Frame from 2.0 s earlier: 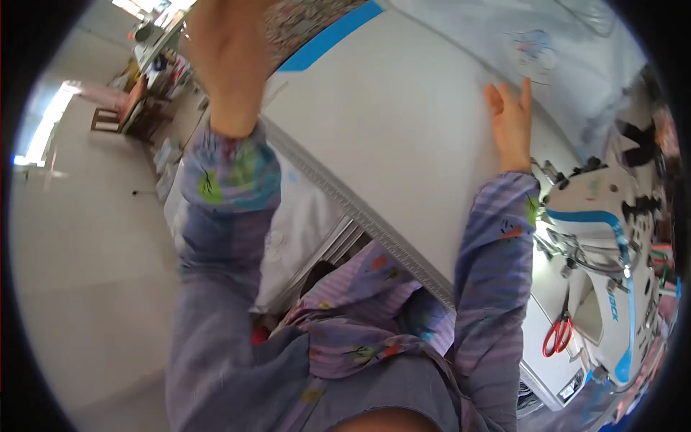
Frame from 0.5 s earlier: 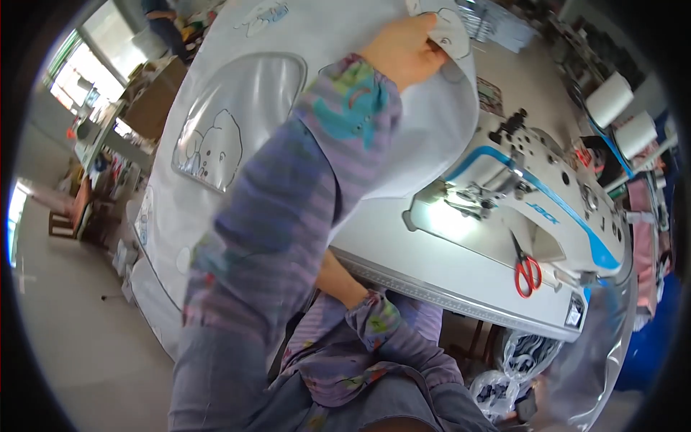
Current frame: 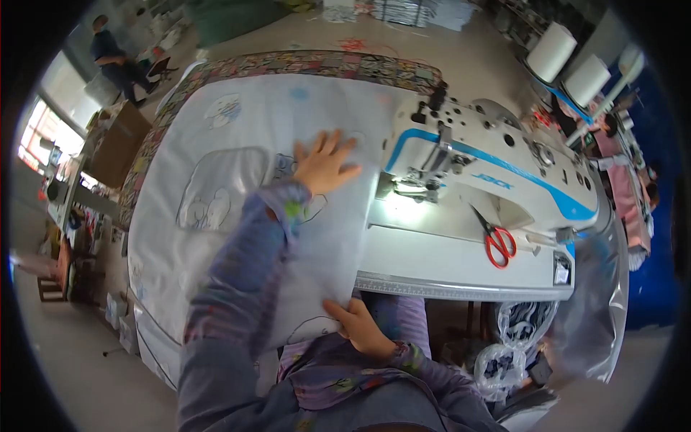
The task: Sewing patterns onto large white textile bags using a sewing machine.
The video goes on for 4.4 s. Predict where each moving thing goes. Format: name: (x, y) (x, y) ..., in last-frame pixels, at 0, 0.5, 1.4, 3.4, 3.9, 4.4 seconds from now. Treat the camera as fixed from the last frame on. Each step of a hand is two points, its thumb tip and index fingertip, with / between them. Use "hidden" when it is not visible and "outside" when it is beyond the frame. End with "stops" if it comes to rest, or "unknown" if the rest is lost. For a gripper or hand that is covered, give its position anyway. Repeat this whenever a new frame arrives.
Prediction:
white cartoon-printed fabric panel: (259, 205) (267, 207) (239, 199) (242, 238) stops
clear plastic sheet: hidden (595, 307) (589, 292) (589, 402) (223, 19) (150, 205)
left hand: (339, 144)/(343, 117) (298, 164)/(305, 155) (262, 214)/(265, 196) outside/(580, 396) unknown
right hand: (327, 305)/(321, 313) (512, 341)/(511, 338) (601, 340)/(595, 353) unknown

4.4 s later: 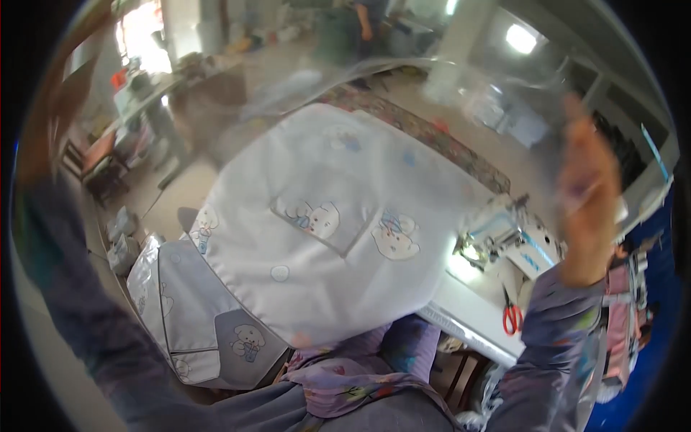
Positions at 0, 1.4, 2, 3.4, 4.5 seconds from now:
white cartoon-printed fabric panel: (318, 238) (328, 223) (319, 246) (312, 262) (313, 262)
clear plastic sheet: (324, 162) (342, 210) (363, 226) (336, 253) (337, 255)
left hand: (107, 54)/(131, 1) (454, 216)/(458, 201) (440, 229)/(434, 217) (450, 251)/(444, 249) (444, 257)/(449, 243)
right hand: (589, 143)/(568, 104) (430, 298)/(442, 279) (375, 340)/(376, 317) (448, 270)/(454, 257) (433, 306)/(449, 285)

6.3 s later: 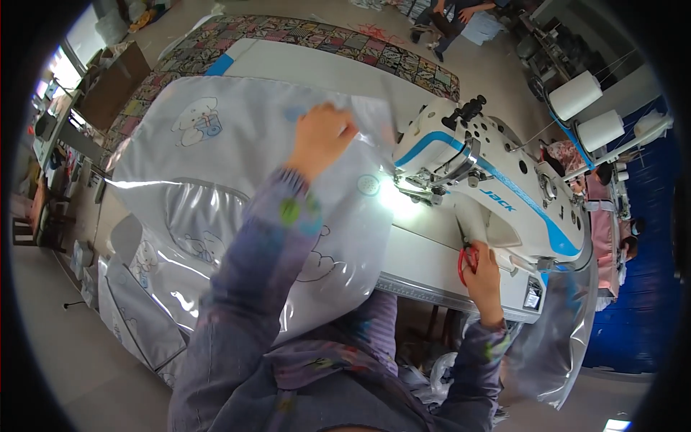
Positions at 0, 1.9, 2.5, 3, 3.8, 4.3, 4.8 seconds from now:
white cartoon-printed fabric panel: (243, 211) (280, 221) (251, 221) (248, 221) stops
clear plastic sheet: (243, 205) (280, 221) (252, 215) (249, 215) (242, 218) stops
red-handled scissors: (466, 255) (459, 242) stops
left hand: (352, 135)/(346, 135) (347, 274)/(352, 252) (340, 245)/(346, 241) (337, 238)/(343, 237) (352, 245)/(357, 229) (355, 252)/(367, 236) (354, 258)/(373, 239)
right hand: (465, 263)/(471, 238) (483, 327)/(484, 329) (274, 281)/(271, 260) (355, 264)/(364, 259) (373, 226)/(382, 219) (378, 229)/(379, 234) (383, 237)/(384, 242)

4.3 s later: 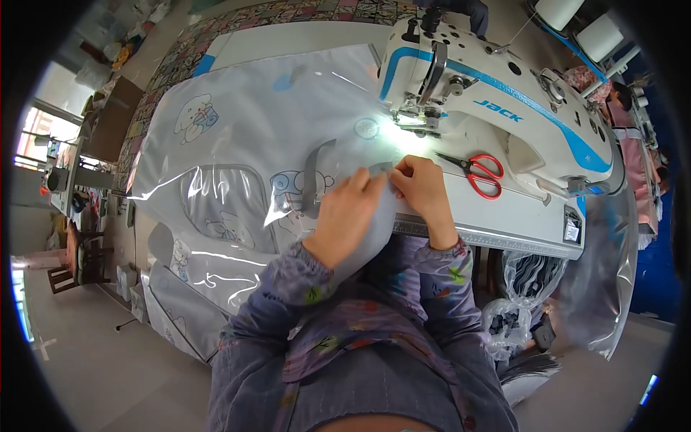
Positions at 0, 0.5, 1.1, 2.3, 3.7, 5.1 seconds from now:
white cartoon-printed fabric panel: (254, 189) (258, 190) (269, 185) (277, 184) (285, 172) (289, 143)
clear plastic sheet: (254, 189) (258, 190) (269, 185) (277, 189) (286, 177) (285, 147)
gray fabric strap: (316, 176) (319, 184) (322, 182) (325, 34) stops
left hand: (369, 199)/(379, 180) (371, 206)/(387, 183) (374, 206)/(385, 185) (398, 262)/(398, 223) (375, 254)/(381, 218) (380, 183)/(387, 163)
right hand: (391, 173)/(394, 179) (399, 180)/(401, 186) (353, 282)/(354, 246) (354, 279)/(353, 257) (366, 271)/(369, 241) (358, 257)/(365, 219)

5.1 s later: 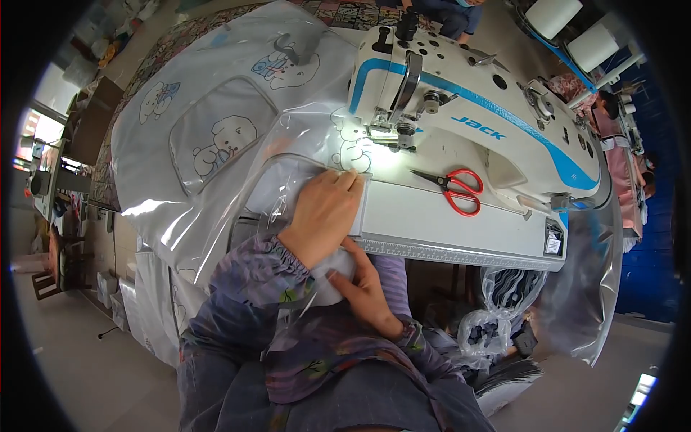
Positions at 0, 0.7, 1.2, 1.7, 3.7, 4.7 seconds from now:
white cartoon-printed fabric panel: (248, 167) (248, 161) (251, 175) (249, 186) (252, 161) (252, 161)
clear plastic sheet: (243, 173) (243, 166) (245, 175) (243, 180) (246, 159) (246, 159)
gray fabric strap: hidden hidden hidden hidden (430, 323) (440, 241)
left hand: (350, 201)/(359, 179) (353, 173)/(362, 156) (349, 211)/(356, 182) (355, 229)/(352, 190) (400, 295)/(412, 285) (439, 220)/(431, 232)
right hand: (328, 277)/(336, 237) (340, 234)/(344, 203) (293, 285)/(286, 263) (354, 323)/(356, 282) (406, 320)/(409, 321) (474, 246)/(467, 247)

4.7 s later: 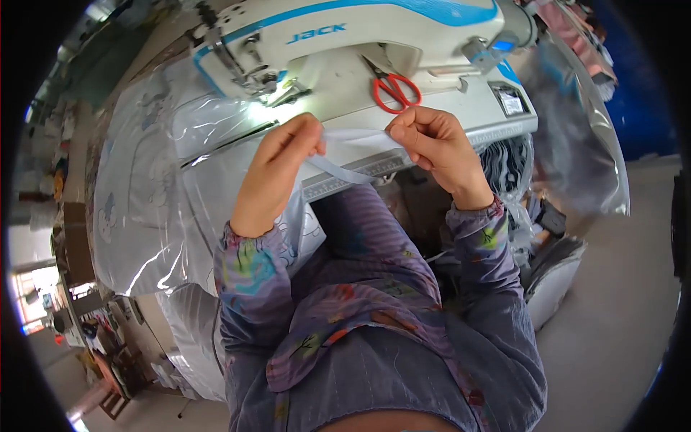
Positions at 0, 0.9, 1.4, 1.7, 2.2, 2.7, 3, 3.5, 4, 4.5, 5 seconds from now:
white cartoon-printed fabric panel: (189, 184) (189, 184) (181, 190) (179, 197) (169, 178) (183, 185) (185, 187) (181, 186) (182, 188) (180, 183) (183, 182)
clear plastic sheet: (184, 184) (184, 184) (177, 192) (175, 199) (162, 174) (175, 189) (178, 191) (173, 190) (174, 193) (177, 186) (180, 185)
gray fabric strap: (348, 146) (350, 184) (397, 139) (363, 124) hidden hidden hidden hidden hidden hidden hidden
left hand: (324, 127)/(330, 142) (348, 157)/(364, 151) (285, 191)/(271, 158) (248, 186)/(249, 165) (263, 141)/(264, 121) (259, 158)/(256, 142) (266, 153)/(267, 136) (261, 155)/(267, 137) (268, 151)/(272, 133) (267, 138)/(269, 127) (265, 131)/(267, 124)
right hand: (391, 133)/(388, 137) (352, 181)/(351, 181) (457, 116)/(455, 123) (383, 105)/(381, 108) (179, 186)/(174, 185) (276, 128)/(284, 133) (278, 124)/(288, 130) (279, 159)/(282, 137) (277, 153)/(281, 124) (274, 138)/(274, 115) (299, 84)/(302, 80)

